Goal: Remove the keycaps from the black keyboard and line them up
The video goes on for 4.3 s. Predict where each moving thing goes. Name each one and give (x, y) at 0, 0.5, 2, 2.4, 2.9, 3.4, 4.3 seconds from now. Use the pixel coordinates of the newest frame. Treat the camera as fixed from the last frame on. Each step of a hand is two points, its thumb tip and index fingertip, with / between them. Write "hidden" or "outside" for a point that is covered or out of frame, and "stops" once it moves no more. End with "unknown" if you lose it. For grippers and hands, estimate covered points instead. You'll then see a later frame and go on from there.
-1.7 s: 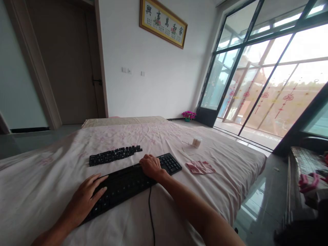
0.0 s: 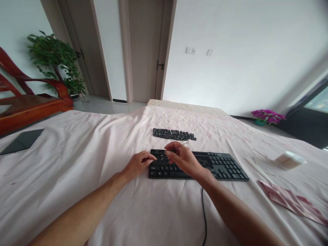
wire keycap puller: (183, 145) (161, 158) (156, 153) (164, 131) hidden hidden (167, 154)
black keycap: hidden hidden (151, 150) (162, 133) (156, 125) stops
left hand: (151, 161)/(156, 161) (148, 166)/(154, 163) (152, 159)/(153, 146) (151, 151)/(151, 141) (150, 153)/(155, 149) (150, 152)/(155, 149) (157, 156)/(161, 156)
right hand: (167, 152)/(166, 150) (153, 161)/(156, 164) (159, 151)/(155, 151) (163, 133)/(163, 134) (160, 124)/(159, 125) (159, 125)/(159, 126) (165, 148)/(163, 154)

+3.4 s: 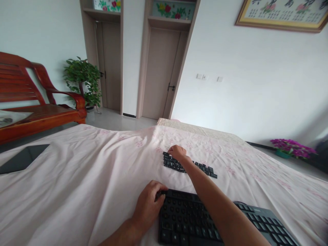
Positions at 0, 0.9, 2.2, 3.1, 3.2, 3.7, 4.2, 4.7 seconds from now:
wire keycap puller: hidden (189, 212) (216, 229) (185, 183) (187, 164) hidden hidden hidden
black keycap: hidden hidden (182, 209) (178, 189) (180, 170) (172, 155) (171, 155) (172, 158)
left hand: (161, 198)/(168, 192) (172, 209)/(178, 209) (181, 221)/(182, 205) (173, 207)/(174, 186) (170, 203)/(172, 185) (168, 201)/(171, 187) (167, 200)/(171, 187) (167, 200)/(172, 189)
right hand: (170, 153)/(170, 153) (187, 202)/(183, 210) (200, 218)/(190, 217) (182, 187)/(182, 189) (182, 170)/(180, 170) (175, 154)/(175, 153) (174, 155)/(173, 154) (178, 147)/(173, 154)

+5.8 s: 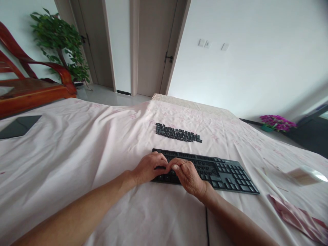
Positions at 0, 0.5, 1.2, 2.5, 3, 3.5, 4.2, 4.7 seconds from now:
wire keycap puller: (180, 165) (180, 167) (179, 157) (191, 166) (172, 151) (178, 123) hidden hidden
black keycap: hidden hidden hidden (170, 157) (167, 152) (172, 126) (167, 124) (167, 126)
left hand: (169, 171)/(167, 172) (170, 184)/(168, 172) (168, 177)/(168, 167) (168, 159)/(172, 150) (167, 156)/(167, 142) (160, 149)/(162, 137) stops
right hand: (173, 165)/(168, 173) (174, 165)/(169, 173) (175, 156)/(170, 165) (179, 159)/(172, 157) (170, 155)/(169, 155) (173, 128)/(173, 127) (169, 124)/(169, 124) (171, 116)/(171, 122)

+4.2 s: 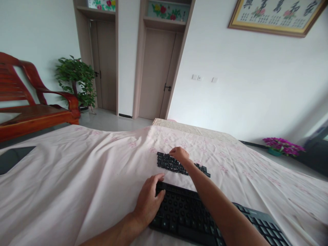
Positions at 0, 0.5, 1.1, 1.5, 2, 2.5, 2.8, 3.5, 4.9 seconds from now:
wire keycap puller: hidden hidden (207, 193) (197, 209) (197, 213) (217, 229) (208, 226) (180, 193) hidden
black keycap: hidden hidden hidden hidden hidden hidden (183, 205) (175, 202) (174, 154)
left hand: (160, 192)/(163, 176) (160, 192)/(164, 176) (172, 206)/(178, 202) (179, 220)/(181, 220) (184, 223)/(180, 227) (188, 219)/(186, 219) (178, 213)/(181, 198) (175, 207)/(170, 176) (163, 193)/(165, 177)
right hand: (171, 154)/(171, 154) (173, 146)/(173, 153) (193, 193)/(187, 199) (189, 207)/(181, 216) (189, 211)/(180, 224) (201, 224)/(189, 227) (194, 211)/(184, 207) (181, 204)/(179, 205) (175, 153)/(175, 154)

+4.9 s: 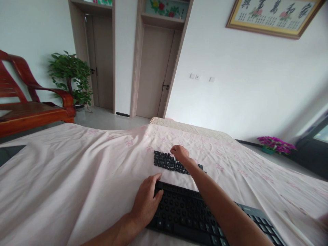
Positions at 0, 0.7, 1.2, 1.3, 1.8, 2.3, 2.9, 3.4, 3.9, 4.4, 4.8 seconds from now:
wire keycap puller: hidden (206, 188) (195, 216) (194, 217) (199, 221) (217, 229) (184, 197) (189, 156) hidden hidden hidden
black keycap: hidden hidden hidden hidden hidden (186, 215) (178, 203) (183, 160) (173, 155) stops
left hand: (159, 191)/(161, 176) (171, 206)/(181, 202) (181, 220)/(183, 224) (182, 218)/(180, 224) (185, 224)/(182, 228) (187, 217)/(188, 214) (177, 204)/(174, 183) (168, 200)/(176, 184) (168, 201)/(176, 194) stops
right hand: (172, 151)/(172, 152) (195, 192)/(187, 202) (189, 211)/(184, 223) (186, 215)/(182, 227) (194, 218)/(186, 232) (204, 227)/(189, 226) (182, 203)/(181, 202) (184, 161)/(183, 161) (175, 154)/(175, 154) (174, 154)/(175, 154) (176, 151)/(176, 153)

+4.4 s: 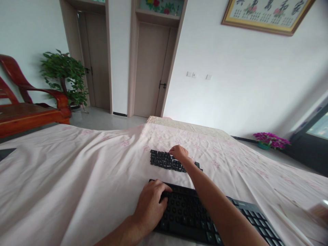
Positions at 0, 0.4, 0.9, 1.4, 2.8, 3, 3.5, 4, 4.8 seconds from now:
wire keycap puller: hidden hidden (186, 187) (200, 213) (212, 213) (213, 203) (214, 218) (186, 191) hidden
black keycap: hidden hidden hidden hidden (184, 206) (184, 207) (183, 204) (178, 196) (173, 154)
left hand: (163, 200)/(171, 194) (162, 200)/(171, 193) (164, 202)/(172, 196) (178, 221)/(185, 220) (184, 210)/(188, 198) (188, 215)/(188, 208) (182, 212)/(185, 197) (179, 202)/(174, 175) (157, 177)/(161, 175)
right hand: (170, 153)/(171, 153) (172, 150)/(172, 152) (187, 171)/(179, 177) (193, 211)/(188, 223) (201, 204)/(188, 202) (206, 200)/(191, 199) (200, 206)/(188, 202) (182, 198)/(181, 197) (174, 153)/(174, 153)

